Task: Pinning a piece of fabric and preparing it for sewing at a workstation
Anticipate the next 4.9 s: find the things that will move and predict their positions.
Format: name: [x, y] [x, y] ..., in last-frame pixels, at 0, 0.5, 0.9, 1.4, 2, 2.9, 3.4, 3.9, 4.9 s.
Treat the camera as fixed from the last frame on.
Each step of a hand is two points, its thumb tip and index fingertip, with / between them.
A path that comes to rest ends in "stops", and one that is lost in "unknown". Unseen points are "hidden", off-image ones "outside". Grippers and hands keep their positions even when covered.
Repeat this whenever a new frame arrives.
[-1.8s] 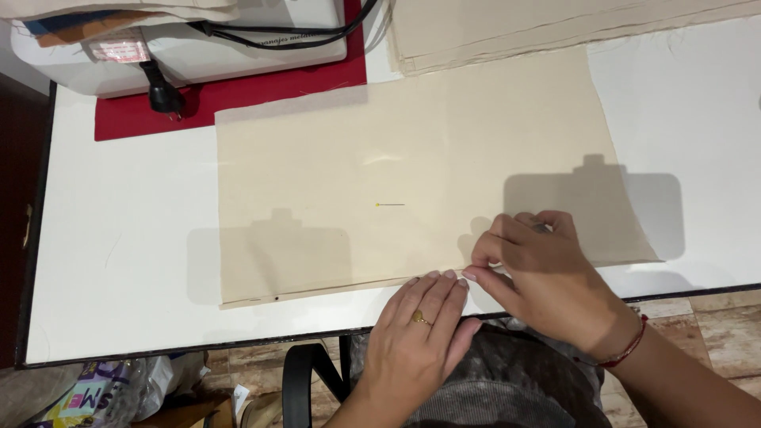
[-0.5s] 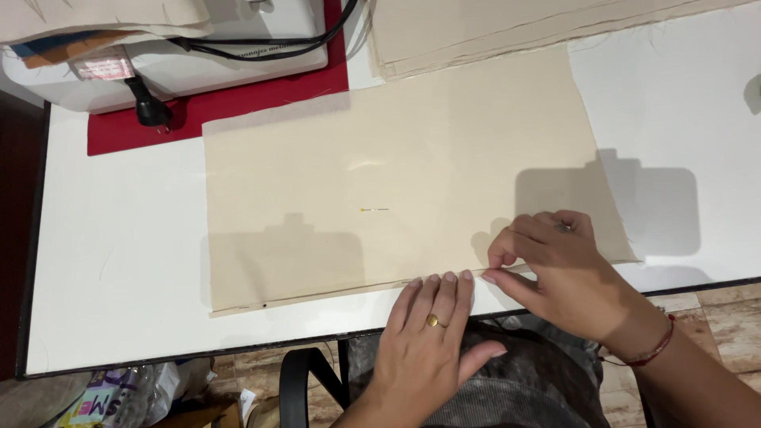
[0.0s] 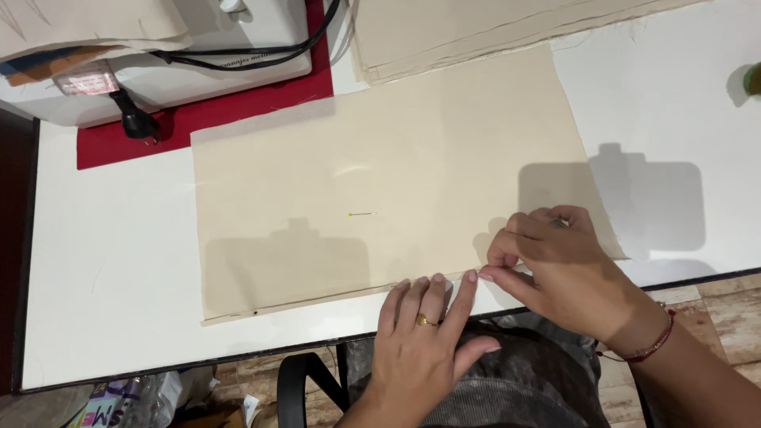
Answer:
left hand: [502, 341]/[471, 276] [515, 337]/[490, 273] [531, 340]/[495, 272] [538, 332]/[514, 267] [552, 329]/[521, 270] [563, 327]/[543, 264] [596, 343]/[547, 260] [597, 330]/[563, 261] [616, 330]/[579, 253]
right hand: [487, 273]/[500, 270] [503, 269]/[515, 269] [523, 265]/[529, 271] [541, 260]/[543, 268] [538, 264]/[552, 263] [564, 257]/[576, 256] [572, 256]/[579, 254] [581, 255]/[591, 252] [613, 248]/[616, 255]

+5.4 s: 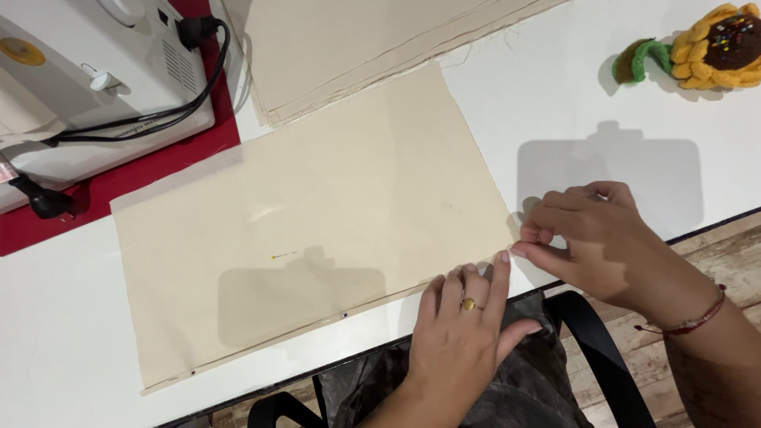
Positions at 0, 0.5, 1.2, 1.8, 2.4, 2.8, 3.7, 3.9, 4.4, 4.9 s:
cream fabric panel with pinned hem: [298, 225] [294, 229] [288, 233] [276, 235] [282, 232] [282, 232] [277, 230] stops
yellow-headed sewing pin: [284, 254] [284, 254] [280, 252] [433, 191] [531, 194] [517, 251] [507, 251] [501, 253] [490, 258] [480, 259]
left hand: [542, 323]/[499, 255] [543, 321]/[505, 253] [535, 315]/[509, 264] [535, 314]/[499, 255] [533, 310]/[501, 252] [533, 308]/[502, 251] [531, 318]/[487, 257] [527, 319]/[481, 259] [518, 324]/[481, 272] [505, 328]/[470, 305]
right hand: [523, 246]/[535, 245] [530, 222]/[527, 211] [279, 263]/[283, 253] [440, 201]/[432, 191] [545, 205]/[536, 190] [536, 260]/[524, 249] [538, 252]/[534, 262] [526, 260]/[516, 253] [512, 256]/[497, 254] [506, 244]/[490, 251]

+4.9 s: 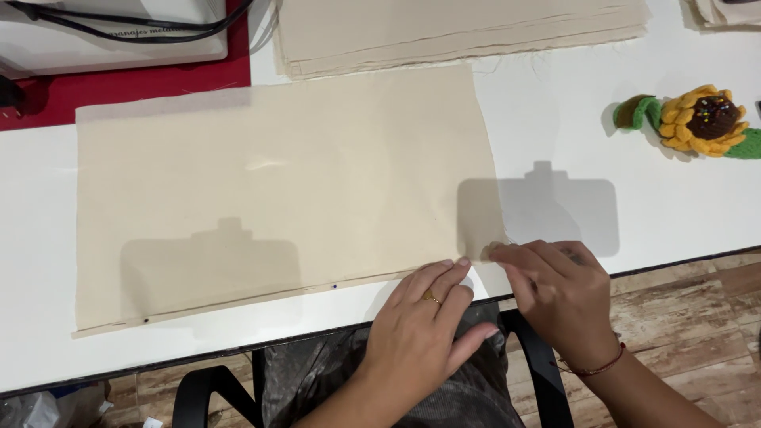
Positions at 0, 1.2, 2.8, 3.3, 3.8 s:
cream fabric panel with pinned hem: [287, 184] [296, 192] [4, 82] outside outside
left hand: [496, 325]/[465, 298] [491, 341]/[474, 312] outside outside outside
right hand: [504, 248]/[491, 252] [514, 283]/[505, 263] unknown

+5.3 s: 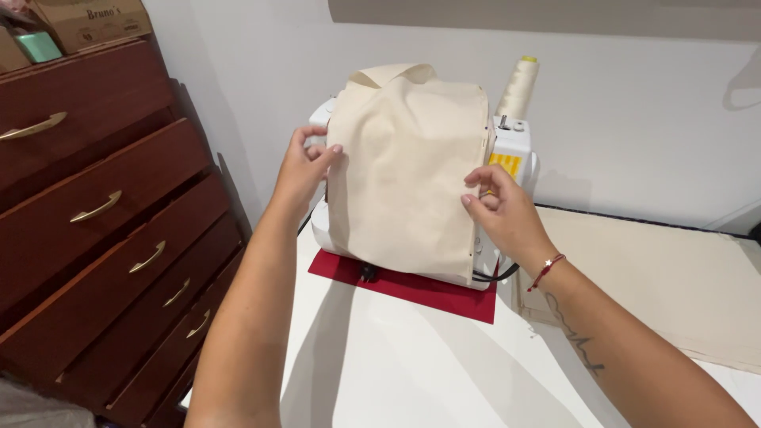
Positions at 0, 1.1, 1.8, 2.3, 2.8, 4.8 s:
cream fabric panel with pinned hem: [407, 166] [410, 171] [393, 167] [386, 173] stops
plain cream fabric panel: [654, 285] [654, 285] [654, 285] [654, 285] [671, 287] [634, 422]
left hand: [339, 147]/[323, 133] [394, 107]/[390, 96] [457, 216]/[453, 214] outside unknown
right hand: [470, 198]/[478, 179] [468, 207]/[486, 192] [452, 237]/[468, 223] [614, 319]/[606, 310] [603, 323]/[602, 320] unknown

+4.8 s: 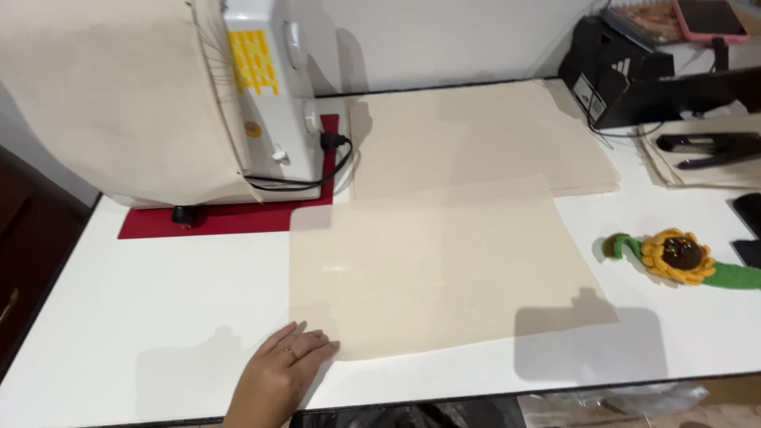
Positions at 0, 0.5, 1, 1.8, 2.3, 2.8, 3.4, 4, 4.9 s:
plain cream fabric panel: [442, 267] [438, 271] [422, 270] [411, 263] [401, 262] [394, 261] [385, 260] [388, 262] [402, 259]
left hand: [317, 356]/[333, 343] [319, 354]/[334, 345] [312, 353]/[329, 342] [287, 362]/[287, 353] [287, 360]/[285, 359] [290, 358]/[281, 362] [281, 376]/[291, 359] [316, 397]/[293, 356] outside/[313, 348]

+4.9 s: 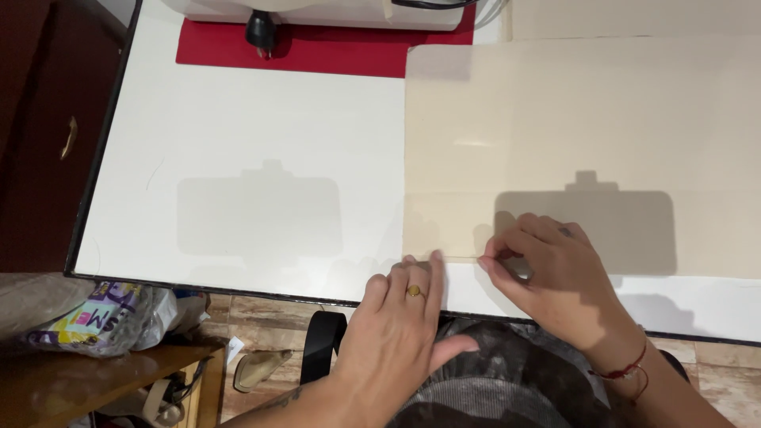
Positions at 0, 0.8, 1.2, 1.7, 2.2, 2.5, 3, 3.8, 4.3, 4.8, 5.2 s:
plain cream fabric panel: [589, 149] [593, 147] [603, 148] [606, 149] [609, 148] [601, 148] [596, 145] [589, 144] stops
left hand: [480, 348]/[440, 250] [476, 353]/[478, 257] [477, 358]/[493, 257] [480, 351]/[507, 253] [493, 360]/[506, 247] [487, 351]/[493, 248] [401, 287]/[428, 257] [432, 250]/[430, 245] [429, 244]/[413, 242] [428, 245]/[417, 241] [402, 295]/[432, 243]
right hand: [489, 261]/[496, 260] [501, 259]/[507, 259] [506, 260]/[514, 259] [526, 260]/[534, 261] [516, 272]/[512, 270] [516, 277]/[505, 262] [494, 263]/[497, 265] [472, 255]/[490, 256] [475, 248]/[487, 251] stops

